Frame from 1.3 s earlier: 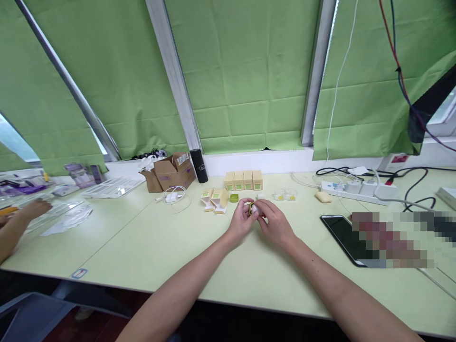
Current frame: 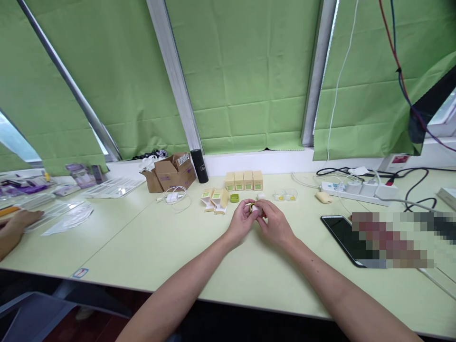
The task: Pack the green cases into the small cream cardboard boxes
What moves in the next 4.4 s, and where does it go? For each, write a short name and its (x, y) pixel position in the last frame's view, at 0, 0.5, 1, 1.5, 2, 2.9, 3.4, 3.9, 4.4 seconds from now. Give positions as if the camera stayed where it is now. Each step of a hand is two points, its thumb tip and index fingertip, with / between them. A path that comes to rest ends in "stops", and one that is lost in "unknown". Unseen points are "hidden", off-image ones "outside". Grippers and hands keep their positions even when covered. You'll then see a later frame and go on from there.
green case lid with white insert: (253, 208) (256, 206) (257, 204) (255, 206) (255, 208) (245, 199) stops
clear plastic case base: (279, 196) (279, 196) (279, 196) (279, 196) (279, 196) (279, 197) (257, 214) (262, 202) (263, 206)
left hand: (261, 211)/(256, 203) (259, 211)/(254, 201) (250, 207)/(247, 197) (253, 215)/(257, 200) (256, 215)/(257, 201) (241, 197)/(247, 203) (239, 195)/(245, 201) stops
right hand: (259, 215)/(252, 205) (261, 214)/(257, 200) (258, 208)/(260, 199) (259, 204)/(258, 202) (264, 201)/(258, 209) (283, 199)/(279, 199) (264, 219)/(256, 206) (268, 199)/(260, 198) (266, 204)/(263, 197)

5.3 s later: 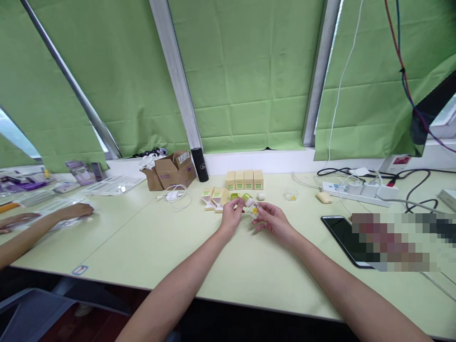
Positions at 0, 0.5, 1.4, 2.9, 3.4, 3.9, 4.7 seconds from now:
green case lid with white insert: (248, 200) (250, 202) (253, 206) (260, 201) (260, 200) (255, 204) (251, 207)
clear plastic case base: (254, 211) (255, 211) (256, 214) (261, 207) (262, 206) (259, 206) (252, 211)
left hand: (245, 197)/(248, 204) (249, 200)/(251, 206) (254, 204)/(253, 208) (258, 214)/(253, 197) (256, 210)/(253, 198) (259, 212)/(254, 197) (255, 216)/(253, 201)
right hand: (257, 208)/(254, 206) (258, 209)/(256, 206) (256, 214)/(256, 206) (268, 203)/(263, 197) (269, 201)/(264, 195) (259, 211)/(266, 193) (272, 207)/(273, 196)

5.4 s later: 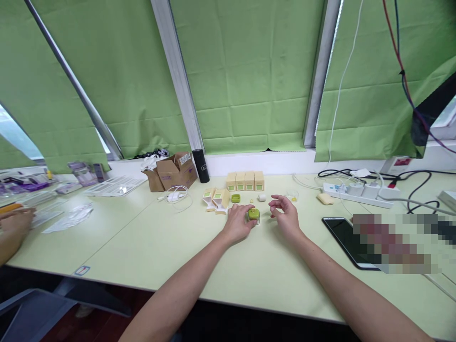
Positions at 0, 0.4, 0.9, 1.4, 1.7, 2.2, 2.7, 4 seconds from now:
small cream cardboard box: (221, 200) (221, 200) (221, 195) (221, 193) (232, 184) (264, 191) (265, 193) (256, 209)
left hand: (256, 222)/(254, 208) (231, 207)/(234, 203) (225, 205)/(226, 205) (224, 203)/(229, 205) (233, 199)/(238, 196) (254, 219)/(265, 212) (256, 221)/(268, 216) (244, 209)/(248, 205)

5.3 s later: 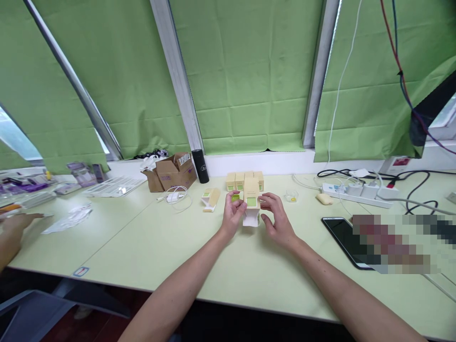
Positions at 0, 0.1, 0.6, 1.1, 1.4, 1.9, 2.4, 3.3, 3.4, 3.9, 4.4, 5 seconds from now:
left hand: (247, 203)/(239, 194) (247, 203)/(241, 195) (245, 204)/(242, 193) (253, 210)/(250, 198) (252, 207)/(249, 196) (251, 206)/(251, 197) (254, 210)/(253, 197) (257, 215)/(253, 194) (255, 212)/(252, 194) (250, 206)/(249, 194) stops

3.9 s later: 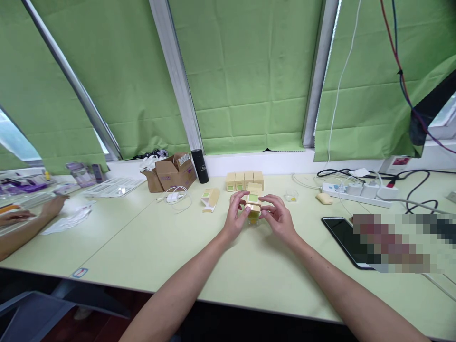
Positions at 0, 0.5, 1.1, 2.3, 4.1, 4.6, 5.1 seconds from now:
green case lid with white insert: (254, 217) (254, 217) (254, 217) (254, 217) (264, 211) (264, 210) (273, 198)
clear plastic case base: (254, 222) (254, 222) (254, 222) (254, 222) (263, 217) (263, 216) (271, 201)
small cream cardboard box: (254, 200) (253, 200) (254, 199) (252, 193) hidden (249, 212) (251, 216)
right hand: (262, 210)/(259, 200) (260, 212)/(259, 202) (260, 209)/(259, 202) (259, 210)/(256, 202) (270, 217)/(265, 209) (267, 216)/(264, 209) (272, 201)/(275, 195)

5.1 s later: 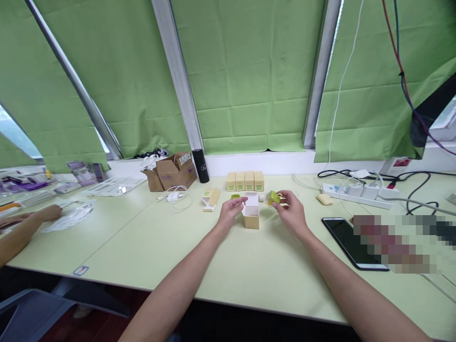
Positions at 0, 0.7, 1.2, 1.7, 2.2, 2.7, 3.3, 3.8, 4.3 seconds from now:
green case lid with white insert: (274, 198) (265, 197) (260, 206) (260, 209) (258, 211) (257, 214) stops
clear plastic case base: (271, 201) (262, 202) (258, 211) (259, 214) hidden hidden hidden hidden hidden
left hand: (246, 205)/(247, 199) (250, 209)/(253, 201) (246, 215)/(252, 201) (246, 215)/(252, 201) (247, 215)/(252, 201) (247, 215)/(252, 202) (247, 215)/(252, 202) (247, 213)/(253, 201) (245, 211)/(252, 202)
right hand: (273, 201)/(276, 195) (267, 203)/(268, 194) (265, 211)/(263, 202) (263, 215)/(261, 209) (264, 210)/(259, 211) (261, 210)/(258, 211) (261, 211)/(257, 213) (268, 207)/(262, 207) (270, 208)/(268, 203)

